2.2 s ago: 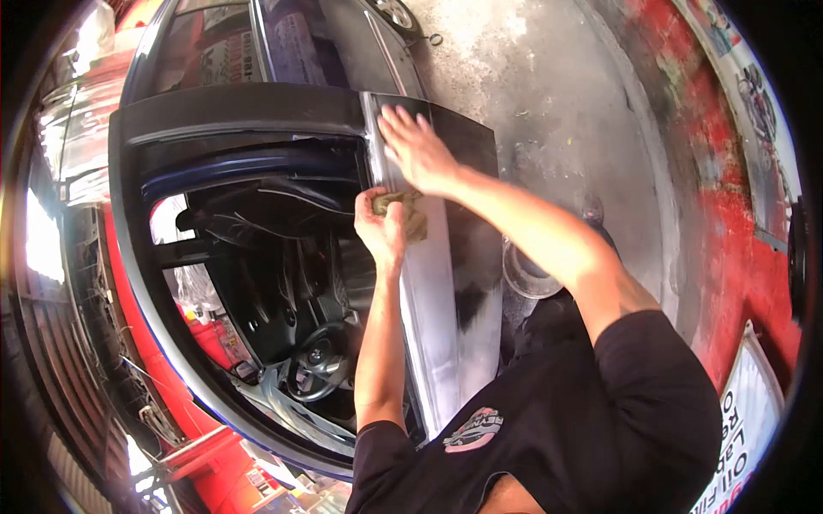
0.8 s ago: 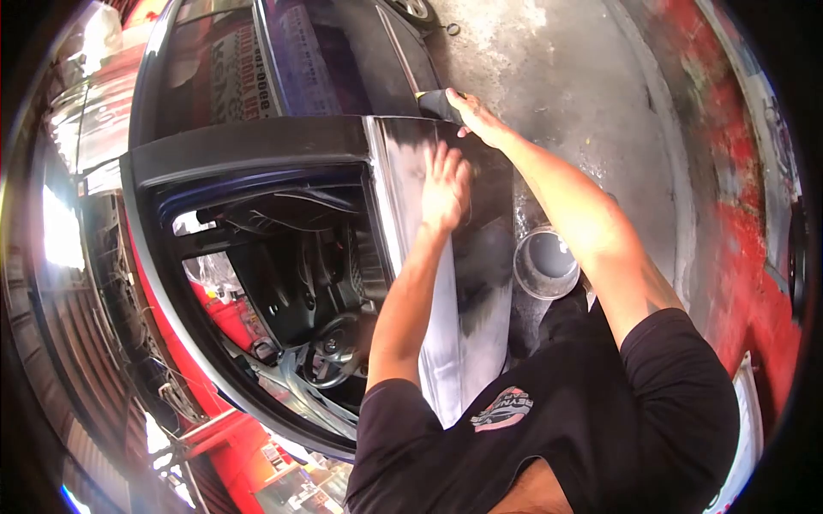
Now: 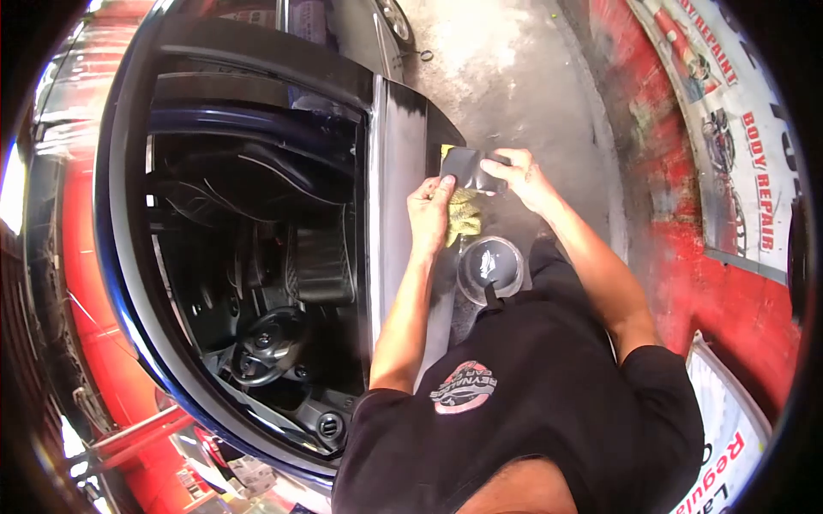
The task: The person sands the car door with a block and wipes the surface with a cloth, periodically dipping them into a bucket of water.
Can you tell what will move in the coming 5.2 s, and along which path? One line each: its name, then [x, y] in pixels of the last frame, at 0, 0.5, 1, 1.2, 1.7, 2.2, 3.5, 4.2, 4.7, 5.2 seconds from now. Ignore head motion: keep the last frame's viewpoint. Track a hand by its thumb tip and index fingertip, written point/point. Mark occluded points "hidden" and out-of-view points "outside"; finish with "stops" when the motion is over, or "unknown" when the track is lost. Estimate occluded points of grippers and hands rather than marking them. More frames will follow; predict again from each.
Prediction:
yellow-green cloth: [462, 216] [453, 251] [455, 266] [461, 269] [459, 277] [452, 263] [415, 216] [393, 199] stops
sanding block wrapped in dark sandpaper: [471, 168] [472, 195] [463, 222] [453, 211] [447, 224] [459, 223] [470, 130] [406, 112] [409, 131] [405, 101]
left hand: [451, 179]/[457, 182] [424, 204]/[445, 210] [443, 216]/[459, 225] [452, 228]/[456, 230] [446, 236]/[448, 243] [438, 218]/[438, 235] [405, 204]/[405, 196] [383, 187]/[364, 164] [385, 195]/[368, 168] [383, 196]/[370, 168]
right hand: [485, 164]/[483, 166] [477, 183]/[467, 169] [459, 219]/[445, 182] [461, 212]/[461, 176] [467, 237]/[454, 207] [475, 226]/[460, 193] [478, 124]/[472, 107] [389, 119]/[403, 94] [392, 144]/[403, 119] [391, 109]/[401, 85]

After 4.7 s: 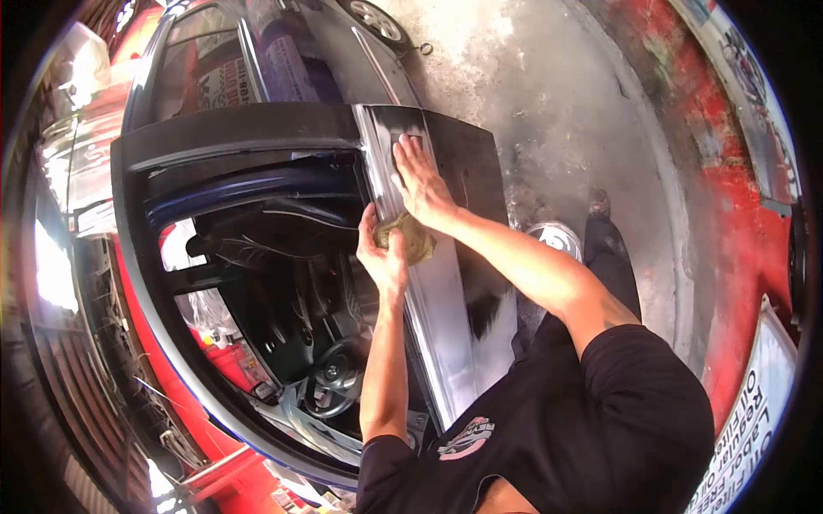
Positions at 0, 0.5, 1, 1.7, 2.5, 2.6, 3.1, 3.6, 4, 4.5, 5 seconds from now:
sanding block wrapped in dark sandpaper: [408, 154] [394, 123] hidden hidden hidden hidden hidden [370, 120] [378, 136] [371, 119] [369, 116]
right hand: [394, 174]/[398, 144] [381, 137]/[384, 107] [386, 156]/[382, 126] [383, 139]/[372, 110] [370, 151]/[366, 122] [367, 148]/[363, 118] [370, 155]/[366, 124] [363, 138]/[360, 107] [371, 154]/[366, 124] [359, 135]/[359, 104] [358, 129]/[358, 101]

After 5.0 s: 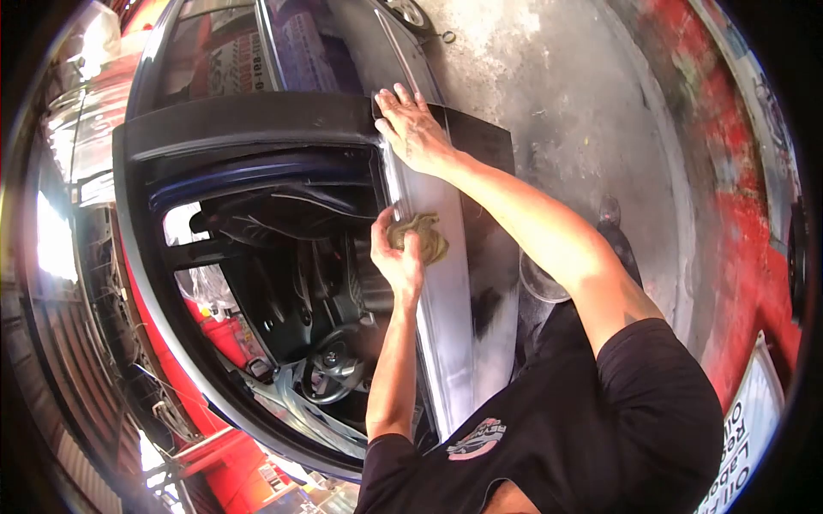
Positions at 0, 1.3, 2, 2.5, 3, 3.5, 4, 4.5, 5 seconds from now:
sanding block wrapped in dark sandpaper: [391, 113] [397, 127] [402, 143] [391, 115] [397, 126] [398, 137] [405, 139] [411, 141] hidden
right hand: [379, 126]/[380, 95] [385, 144]/[384, 111] [389, 162]/[392, 128] [379, 129]/[381, 98] [385, 144]/[383, 111] [386, 158]/[386, 123] [395, 135]/[391, 105] [403, 157]/[397, 124] [415, 179]/[399, 145]

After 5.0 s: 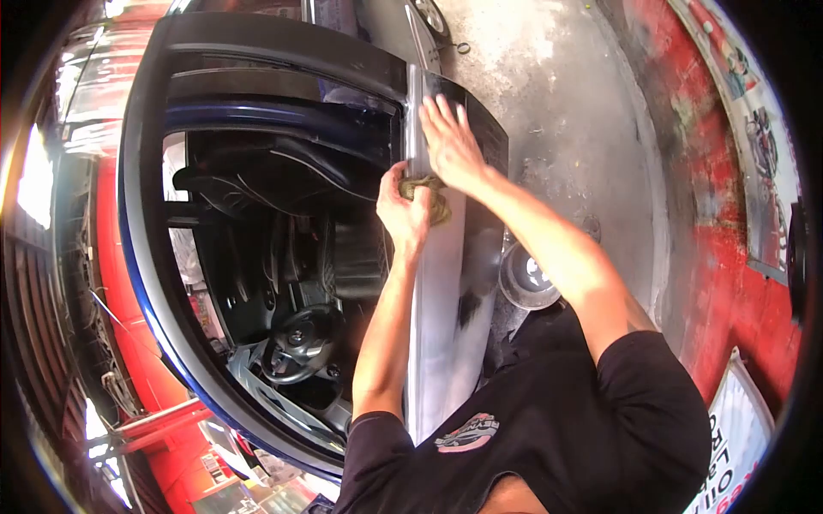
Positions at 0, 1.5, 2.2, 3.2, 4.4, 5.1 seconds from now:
right hand: [433, 142]/[425, 106] [439, 122]/[425, 87] [437, 97]/[423, 66] [437, 114]/[427, 81] [436, 127]/[425, 93] [442, 79]/[441, 52]

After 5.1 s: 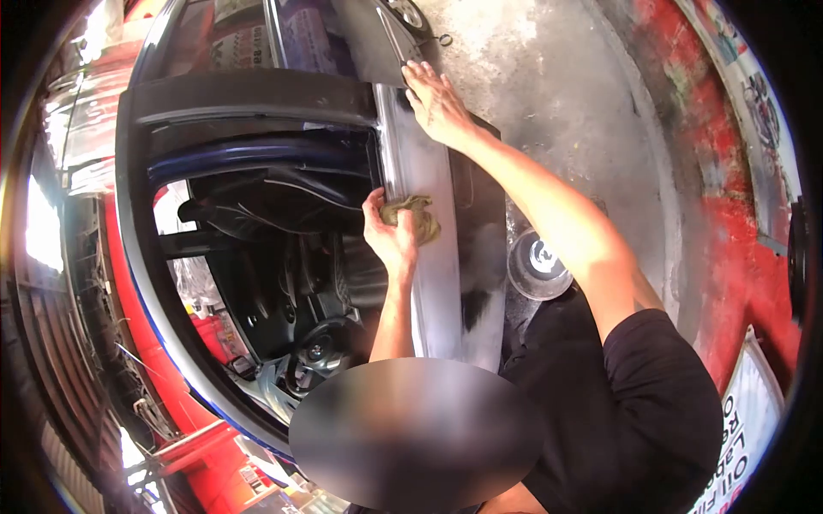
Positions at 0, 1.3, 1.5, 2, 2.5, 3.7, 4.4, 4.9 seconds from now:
right hand: [411, 95]/[406, 66] [417, 90]/[419, 65] [408, 125]/[396, 96] [401, 116]/[392, 86] [410, 125]/[394, 97] [414, 138]/[395, 108] [413, 146]/[396, 110] [408, 126]/[392, 92]

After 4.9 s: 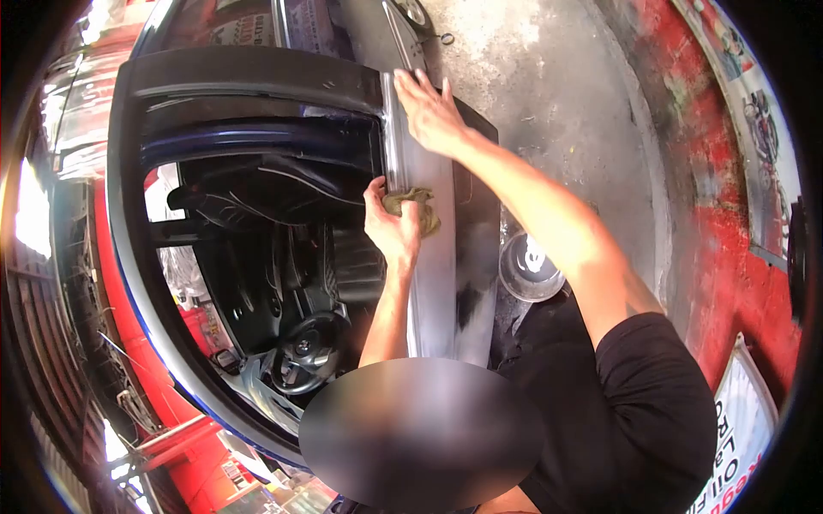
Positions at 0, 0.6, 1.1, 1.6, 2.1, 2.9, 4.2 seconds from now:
yellow-green cloth: [415, 209] [417, 210] [420, 209] [418, 208] [419, 210] [418, 210] [427, 77]
left hand: [406, 203]/[383, 180] [407, 202]/[383, 179] [407, 202]/[384, 180] [407, 199]/[384, 179] [408, 200]/[383, 180] [409, 201]/[384, 179] [419, 77]/[414, 68]
right hand: [414, 118]/[399, 82] [413, 110]/[399, 74] [414, 124]/[406, 89] [412, 110]/[401, 75] [420, 123]/[402, 90] [421, 117]/[402, 84] [439, 75]/[432, 76]

